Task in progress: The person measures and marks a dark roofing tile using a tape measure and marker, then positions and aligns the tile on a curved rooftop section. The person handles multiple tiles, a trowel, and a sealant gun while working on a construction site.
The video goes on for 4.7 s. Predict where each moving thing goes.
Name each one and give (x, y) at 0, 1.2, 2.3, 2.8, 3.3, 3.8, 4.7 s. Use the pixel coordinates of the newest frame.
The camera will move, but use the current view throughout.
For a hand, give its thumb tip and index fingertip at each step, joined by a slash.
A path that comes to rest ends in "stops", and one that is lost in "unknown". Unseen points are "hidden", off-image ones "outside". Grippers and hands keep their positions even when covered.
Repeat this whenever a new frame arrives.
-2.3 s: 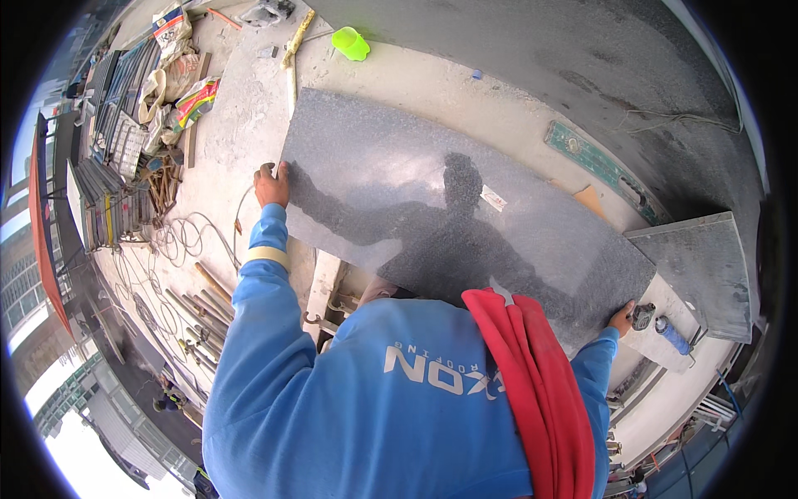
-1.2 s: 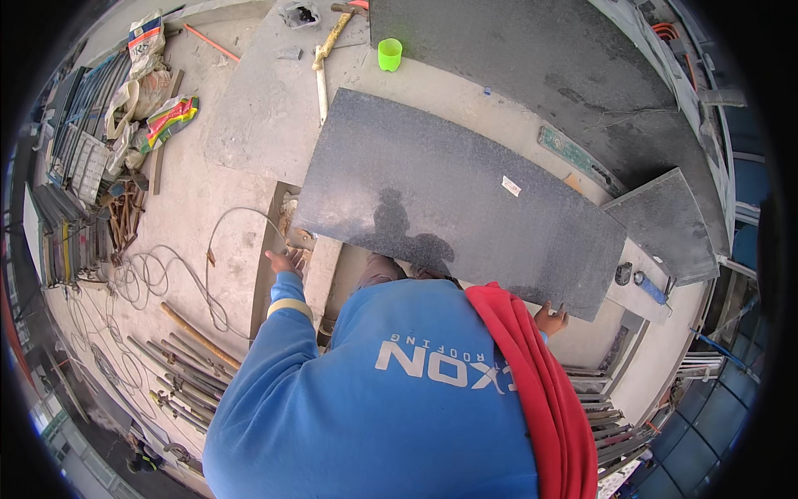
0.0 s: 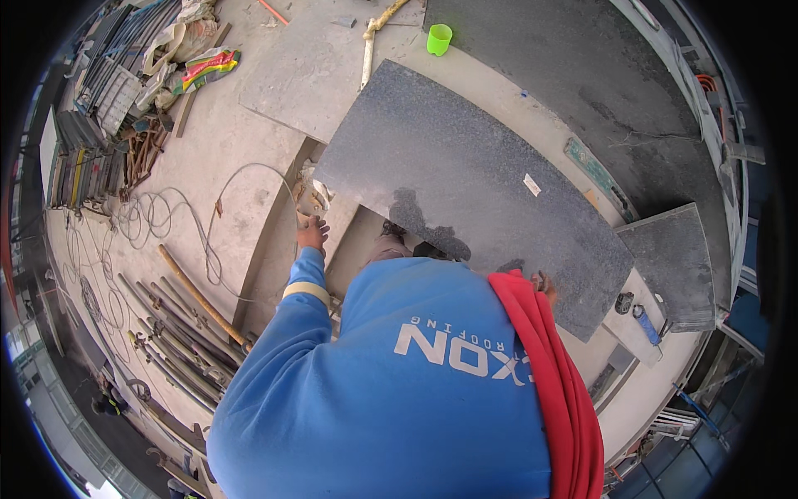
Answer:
black tape measure with green tape: (623, 303) (623, 303) (630, 310) (481, 249) (550, 280) (551, 313) (396, 260)
white-handled marking knife: hidden hidden hidden hidden (738, 237) (692, 225) (463, 201)
left hand: (312, 213)/(319, 216) (317, 226)/(314, 230) (488, 273)/(474, 262) (476, 220)/(489, 236) (537, 247)/(556, 257) (522, 303)/(549, 280) (408, 270)/(399, 252)
right hand: (533, 273)/(538, 270) (529, 295)/(541, 290) (634, 311)/(633, 299) (555, 285)/(570, 265) (725, 244)/(731, 243) (727, 189)/(730, 190) (450, 219)/(454, 209)

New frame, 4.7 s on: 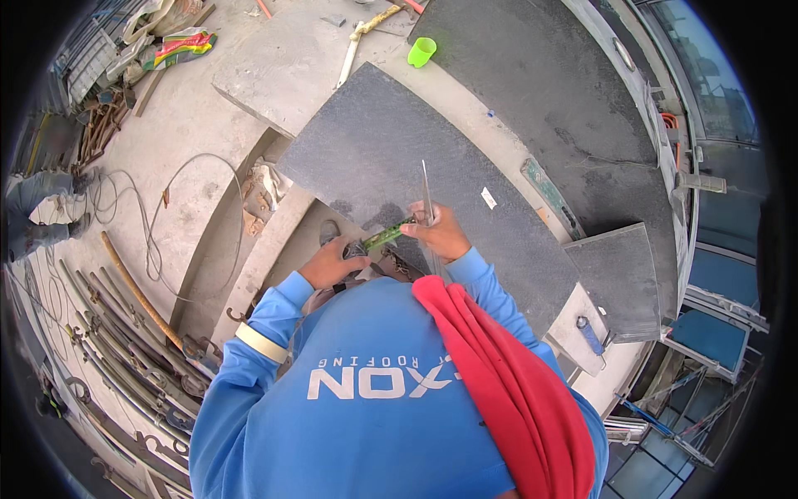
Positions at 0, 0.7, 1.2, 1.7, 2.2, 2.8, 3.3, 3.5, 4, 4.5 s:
black tape measure with green tape: (354, 254) (281, 257) (286, 268) (281, 257) (284, 259) (284, 259) (283, 256) (283, 256) (361, 238) hidden
white-handled marking knife: (428, 200) (416, 84) (369, 133) (376, 150) (341, 195) (338, 198) (359, 165) (370, 150) (427, 235) (440, 234)
left hand: (365, 266)/(355, 248) (296, 233)/(298, 242) (294, 242)/(295, 249) (289, 226)/(289, 235) (292, 228)/(290, 239) (292, 228)/(292, 239) (290, 224)/(289, 235) (291, 224)/(290, 234) (372, 184)/(371, 183) (486, 190)/(485, 172)
right hand: (412, 217)/(416, 208) (409, 95)/(419, 92) (375, 144)/(369, 126) (390, 169)/(372, 142) (367, 214)/(342, 187) (360, 210)/(338, 187) (353, 185)/(337, 174) (385, 169)/(364, 146) (421, 252)/(431, 221) (441, 252)/(449, 222)

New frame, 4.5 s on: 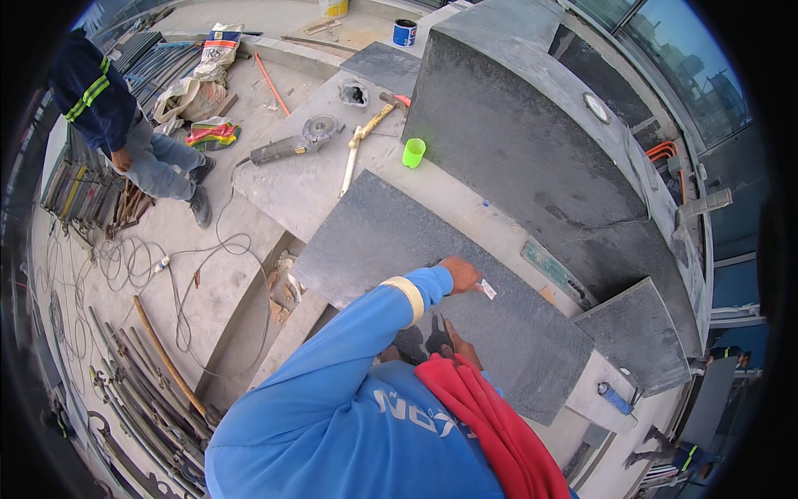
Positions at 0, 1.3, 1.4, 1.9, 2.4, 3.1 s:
white-handled marking knife: (443, 332) (475, 312) stops
left hand: (482, 287)/(482, 269) (266, 369)/(267, 373) (265, 368)/(267, 372) (255, 342)/(258, 348) (277, 303)/(276, 309) (449, 365)/(441, 365)
right hand: (445, 349)/(451, 320) (402, 322)/(402, 300) (404, 325)/(401, 306) (398, 348)/(400, 335) (410, 380)/(419, 374) (483, 433)/(493, 425)

